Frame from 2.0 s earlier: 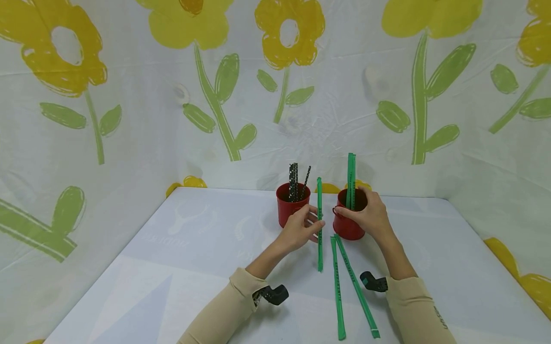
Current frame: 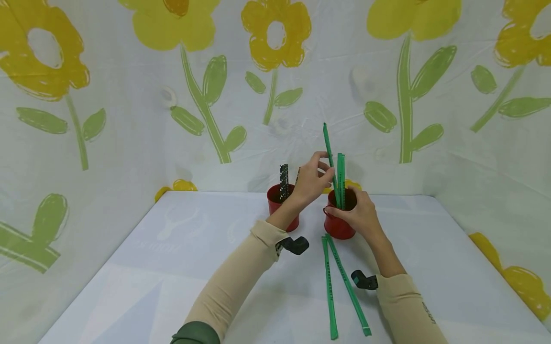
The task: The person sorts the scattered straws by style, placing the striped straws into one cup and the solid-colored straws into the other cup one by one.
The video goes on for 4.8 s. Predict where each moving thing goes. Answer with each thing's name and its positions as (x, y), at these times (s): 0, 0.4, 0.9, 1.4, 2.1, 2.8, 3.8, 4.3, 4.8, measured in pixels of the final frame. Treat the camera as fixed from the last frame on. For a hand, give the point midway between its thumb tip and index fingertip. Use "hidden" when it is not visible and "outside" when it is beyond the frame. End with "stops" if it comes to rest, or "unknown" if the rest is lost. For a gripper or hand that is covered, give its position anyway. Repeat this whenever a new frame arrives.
green wrapped straw: (332, 169) (339, 191) stops
left hand: (332, 162) (333, 164) (331, 173) (325, 191) (321, 223) (326, 251) (327, 260) (325, 261) (322, 260)

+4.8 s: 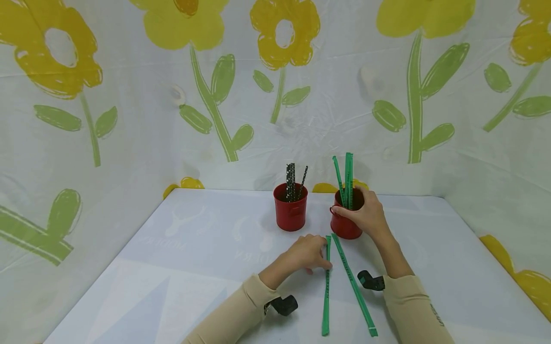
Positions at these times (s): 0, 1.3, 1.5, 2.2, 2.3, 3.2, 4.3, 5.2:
green wrapped straw: (327, 285) (315, 279) (315, 278) (315, 277) (315, 276) (319, 267) (326, 252) (330, 238)
left hand: (329, 259) (326, 258) (326, 259) (325, 254) (325, 254) (328, 245) (330, 230) (327, 215)

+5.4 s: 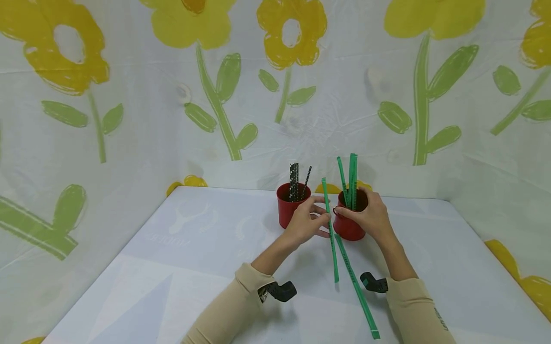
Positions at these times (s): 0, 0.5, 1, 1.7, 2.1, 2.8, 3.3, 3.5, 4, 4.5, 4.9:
green wrapped straw: (331, 230) (334, 200) (336, 166) (338, 172) (339, 174) (346, 190) stops
left hand: (329, 208) (328, 178) (330, 148) (331, 153) (332, 155) (333, 165) (333, 196) (330, 205) (332, 230) (341, 251) (348, 261)

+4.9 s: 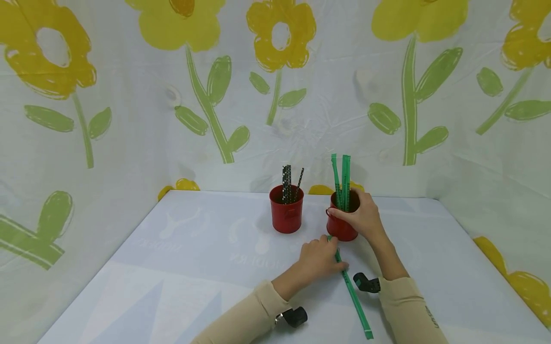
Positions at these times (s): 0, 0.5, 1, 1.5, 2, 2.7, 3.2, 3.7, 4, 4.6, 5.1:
green wrapped straw: (350, 286) (345, 289) (328, 289) (317, 287) (315, 286) (315, 279) (316, 268) (316, 259) (316, 253) (321, 240) (320, 224)
left hand: (341, 261) (338, 260) (327, 260) (325, 260) (325, 259) (326, 253) (325, 243) (322, 238) (322, 233) (323, 220) (321, 208)

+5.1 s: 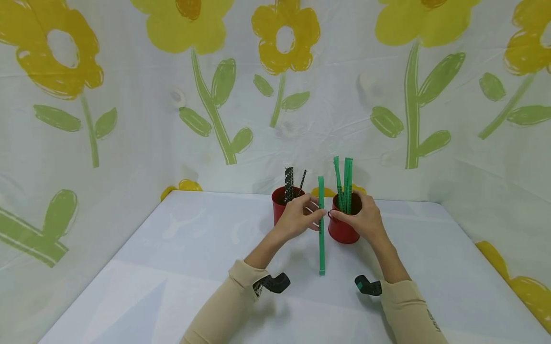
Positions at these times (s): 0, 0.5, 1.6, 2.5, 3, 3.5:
green wrapped straw: (322, 226) (324, 200) (338, 172) (345, 189) (340, 193) (340, 193)
left hand: (323, 210) (324, 185) (338, 158) (346, 178) (331, 190) (325, 202)

